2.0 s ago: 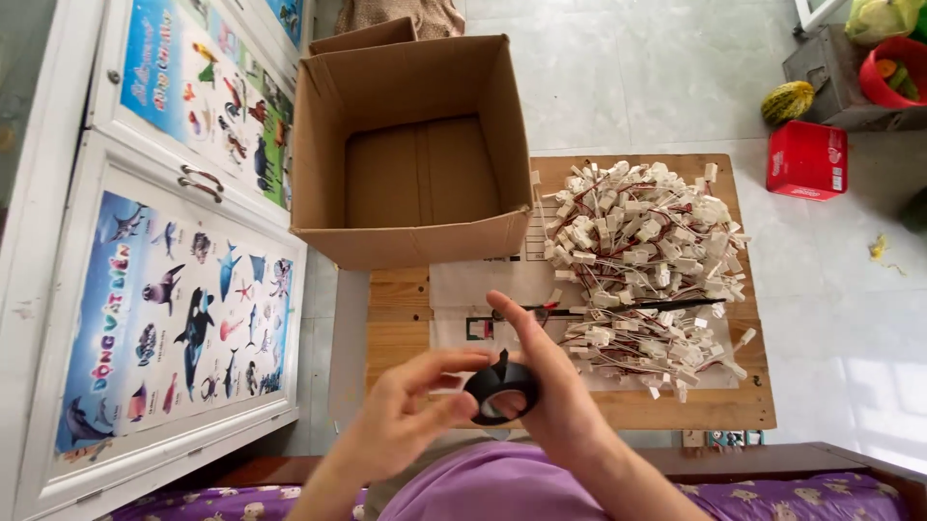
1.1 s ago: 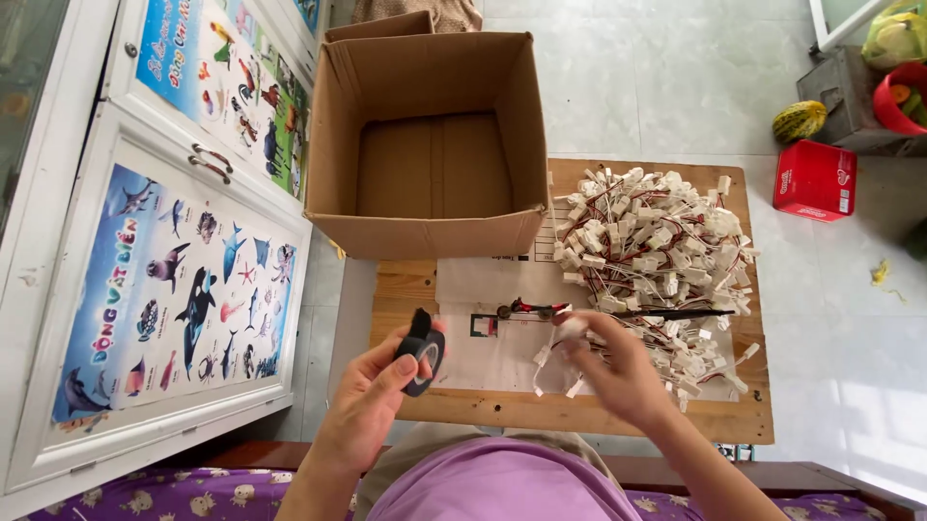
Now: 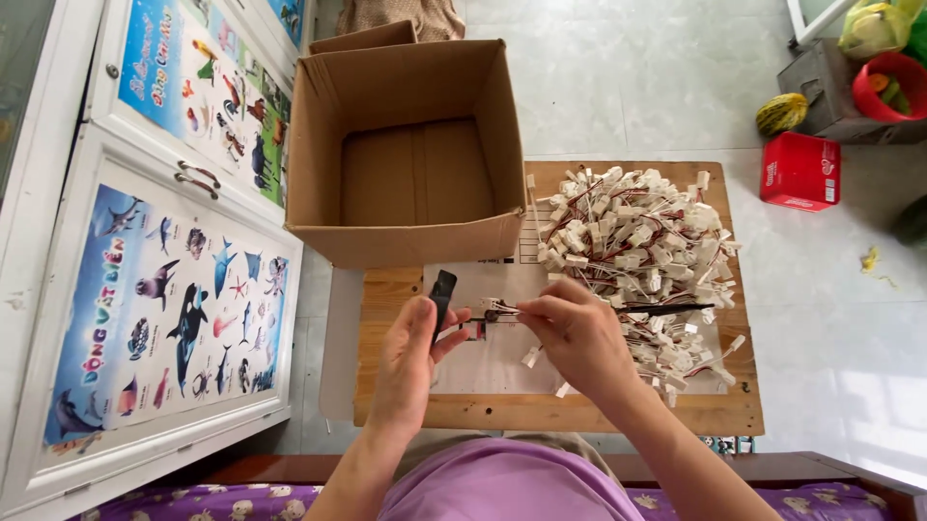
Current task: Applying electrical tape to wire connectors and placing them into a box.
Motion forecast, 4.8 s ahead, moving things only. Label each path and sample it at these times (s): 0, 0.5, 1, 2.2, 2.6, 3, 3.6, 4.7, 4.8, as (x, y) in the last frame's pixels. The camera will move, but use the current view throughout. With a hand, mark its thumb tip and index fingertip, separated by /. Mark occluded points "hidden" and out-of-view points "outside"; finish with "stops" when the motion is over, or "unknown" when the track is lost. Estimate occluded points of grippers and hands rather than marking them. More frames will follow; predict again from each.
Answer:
black electrical tape roll: (439, 304) (469, 337) (468, 280) (527, 333) (525, 329) (524, 328) (525, 304) (524, 334) (534, 377)
wire harness with white connectors: (533, 313) (529, 306) (535, 305) (531, 304) (526, 304) (526, 302) (524, 295) (521, 347) (537, 344)
left hand: (434, 307)/(451, 314) (459, 341)/(477, 353) (496, 293)/(483, 291) (522, 333)/(535, 339) (523, 322)/(533, 337) (523, 304)/(531, 329) (468, 306)/(519, 350) (478, 307)/(493, 265) (497, 334)/(513, 276)
right hand: (525, 313)/(525, 306) (540, 309)/(529, 284) (546, 307)/(524, 292) (542, 305)/(542, 312) (539, 306)/(535, 312) (537, 304)/(532, 312) (545, 304)/(543, 299) (545, 350)/(535, 339) (548, 344)/(543, 334)

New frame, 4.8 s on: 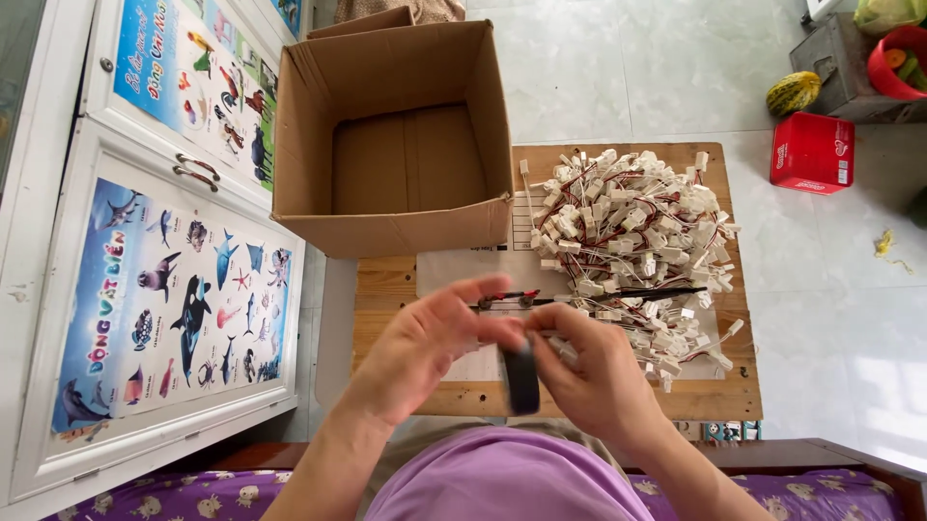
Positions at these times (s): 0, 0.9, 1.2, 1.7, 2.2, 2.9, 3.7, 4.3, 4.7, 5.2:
black electrical tape roll: (519, 375) (488, 317) (490, 334) (473, 336) (460, 287) (464, 277) (348, 255) (400, 302) (437, 328) (506, 330)
wire harness with white connectors: (521, 342) (497, 312) (509, 316) (521, 328) (497, 334) (504, 302) (413, 143) stops
wire harness with white connectors: hidden hidden hidden hidden hidden hidden (549, 328) (507, 295) (508, 299) (512, 301)
left hand: (478, 332)/(497, 273) (498, 338)/(486, 325) (509, 341)/(491, 292) (500, 323)/(499, 317) (470, 310)/(459, 270) (497, 283)/(474, 247) (368, 259)/(341, 239) (405, 308)/(397, 286) (437, 329)/(438, 307) (506, 318)/(446, 274)
right hand: (535, 340)/(529, 331) (515, 340)/(501, 301) (521, 320)/(511, 299) (520, 331)/(517, 312) (511, 339)/(493, 336) (500, 317)/(484, 326) (540, 343)/(532, 331) (496, 296)/(490, 288) (502, 303)/(502, 299) (527, 303)/(523, 299)

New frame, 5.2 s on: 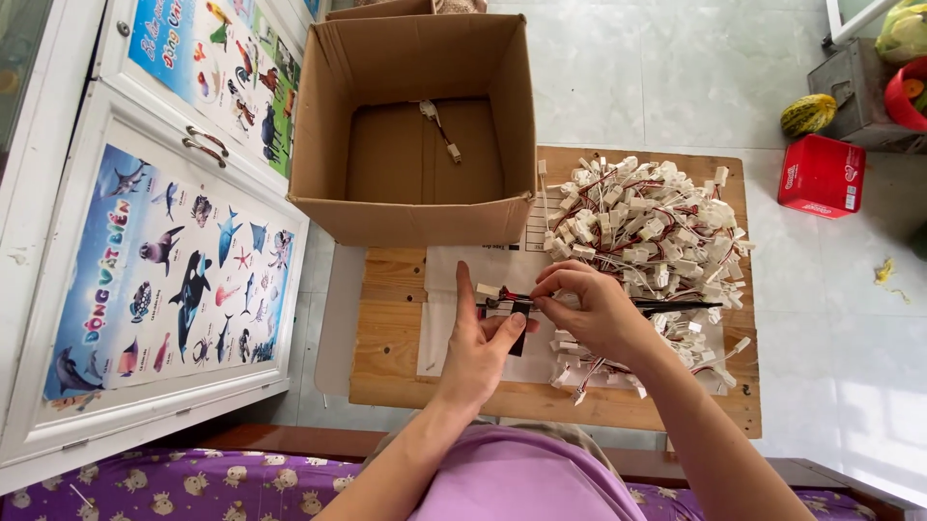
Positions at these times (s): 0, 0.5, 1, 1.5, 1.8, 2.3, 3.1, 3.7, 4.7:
black electrical tape roll: (517, 329) (518, 326) (521, 323) (522, 322) (517, 324) (512, 296) (518, 300) (495, 314) (502, 338)
wire harness with white connectors: (526, 300) (526, 297) (527, 296) (525, 296) (521, 300) (516, 335) (505, 332) (488, 355) (510, 320)
left hand: (519, 317)/(460, 266) (522, 305)/(456, 264) (524, 305)/(455, 267) (523, 298)/(461, 268) (521, 319)/(467, 282) (488, 329)/(482, 292) (499, 350)/(493, 314) (494, 345)/(452, 259) (505, 337)/(500, 291)
right hand: (541, 303)/(537, 298) (542, 307)/(538, 295) (541, 304)/(539, 293) (539, 307)/(538, 298) (532, 307)/(535, 303) (543, 338)/(545, 332) (535, 342)/(527, 336) (524, 354)/(516, 358) (519, 334)/(519, 315)

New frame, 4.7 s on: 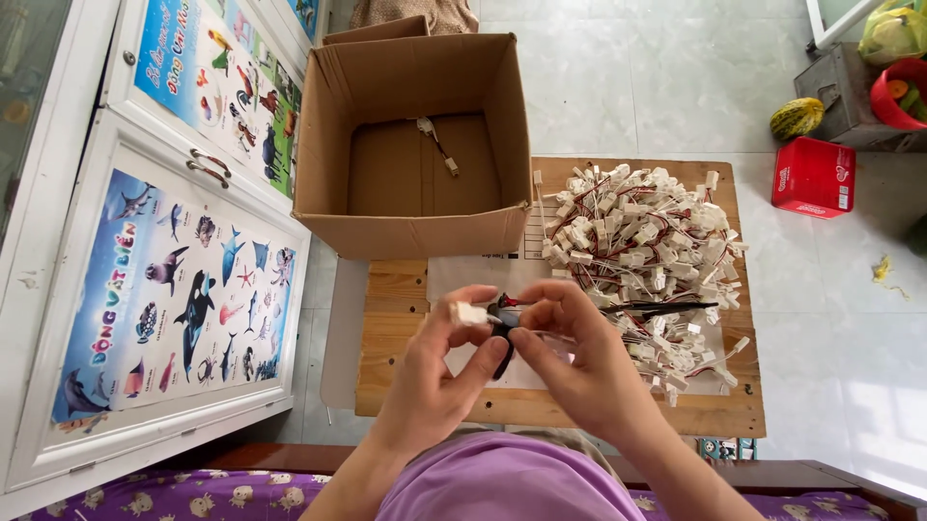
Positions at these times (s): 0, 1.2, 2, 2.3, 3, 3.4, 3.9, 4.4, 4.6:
black electrical tape roll: (500, 342) (490, 303) (336, 156) (389, 222) (423, 311) (460, 338) (517, 325) stops
wire harness with white connectors: (507, 324) (524, 346) (403, 137) (377, 142) stops
wire harness with white connectors: hidden hidden hidden (591, 261) (527, 296) (540, 294) (526, 296) stops
left hand: (502, 340)/(496, 296) (506, 313)/(500, 278) (359, 136)/(333, 134) (407, 210)/(385, 194) (408, 298)/(427, 280) (457, 324)/(436, 271) (518, 314)/(452, 262) (515, 316)/(448, 260) (518, 309)/(450, 256)
right hand: (516, 337)/(515, 318) (520, 348)/(507, 341) (612, 251)/(605, 245) (577, 256)/(591, 252) (514, 296)/(511, 289) (513, 298)/(514, 293) (535, 302)/(530, 294) (534, 310)/(537, 299) (534, 311)/(536, 297)

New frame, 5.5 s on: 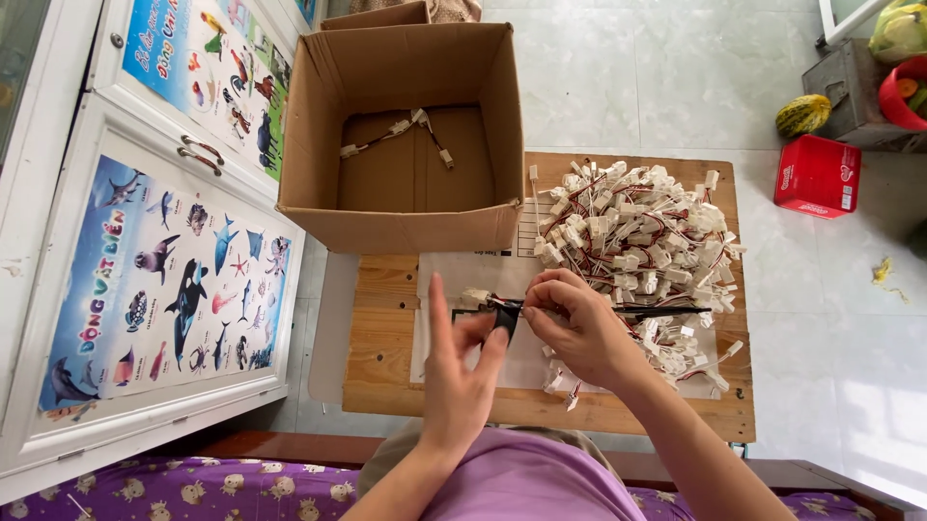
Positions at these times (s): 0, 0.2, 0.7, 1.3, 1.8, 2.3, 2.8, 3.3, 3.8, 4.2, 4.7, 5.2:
black electrical tape roll: (504, 323) (517, 303) (490, 358) (488, 338) (483, 386) (464, 384) (495, 358) (491, 321) (487, 331) (507, 313) (483, 357) (476, 319)
wire harness with white connectors: (511, 304) (512, 305) (503, 352) (490, 375) (500, 344) (518, 351) (508, 353) (495, 360) (494, 380) (516, 332) (499, 316) (481, 359)
left hand: (499, 328)/(436, 277) (484, 361)/(480, 342) (458, 311)/(504, 314) (449, 315)/(471, 273) (468, 360)/(465, 293) (442, 319)/(485, 327) (423, 314)/(444, 277) (488, 357)/(468, 332) (471, 330)/(472, 276) (514, 350)/(480, 267) (491, 399)/(473, 378) (480, 374)/(470, 340)
right hand: (529, 314)/(533, 311) (535, 319)/(538, 317) (521, 357)/(518, 345) (513, 375)/(513, 380) (520, 355)/(518, 351) (515, 356)/(509, 337) (524, 357)/(518, 362) (507, 367)/(498, 368) (504, 377)/(506, 380) (516, 338)/(515, 342) (526, 322)/(511, 316) (515, 357)/(506, 358)

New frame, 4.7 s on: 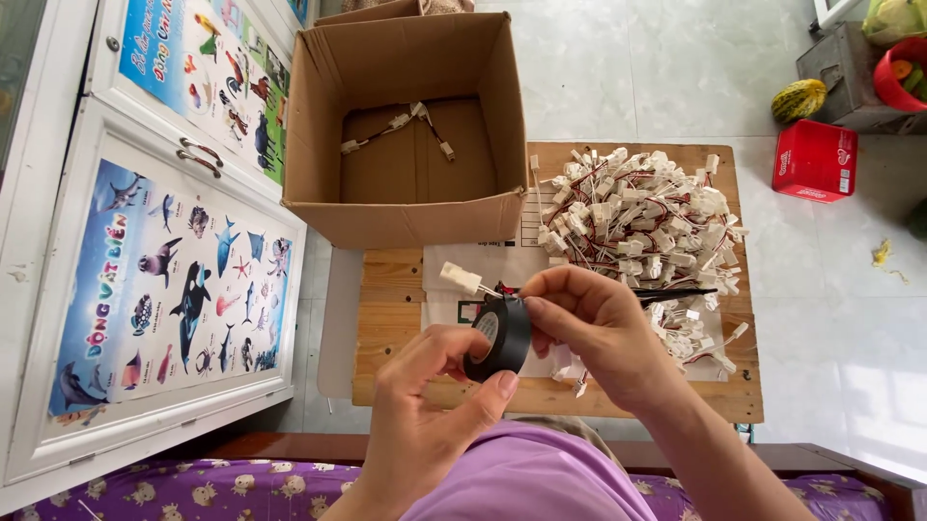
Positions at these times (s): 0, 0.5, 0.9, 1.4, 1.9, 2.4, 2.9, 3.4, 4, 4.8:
black electrical tape roll: (497, 340) (487, 303) (490, 335) (505, 316) (510, 346) (495, 310) (483, 329) (451, 342) (429, 344) (423, 319)
wire harness with white connectors: (510, 300) (494, 342) (502, 344) (498, 333) (509, 335) (506, 319) (507, 315) (537, 276) (510, 168) (443, 165)
left hand: (508, 379)/(489, 360) (495, 357)/(483, 325) (438, 291)/(482, 270) (491, 350)/(480, 281) (500, 345)/(495, 271) (500, 337)/(500, 290) (501, 318)/(500, 329) (451, 301)/(467, 308) (422, 303)/(439, 310) (414, 313)/(427, 287)
right hand: (537, 304)/(522, 299) (528, 339)/(519, 341) (522, 350)/(516, 349) (530, 333)/(527, 342) (525, 329)/(521, 336) (514, 329)/(520, 309) (514, 323)/(514, 308) (542, 284)/(538, 267) (508, 175)/(508, 193) (586, 337)/(568, 317)

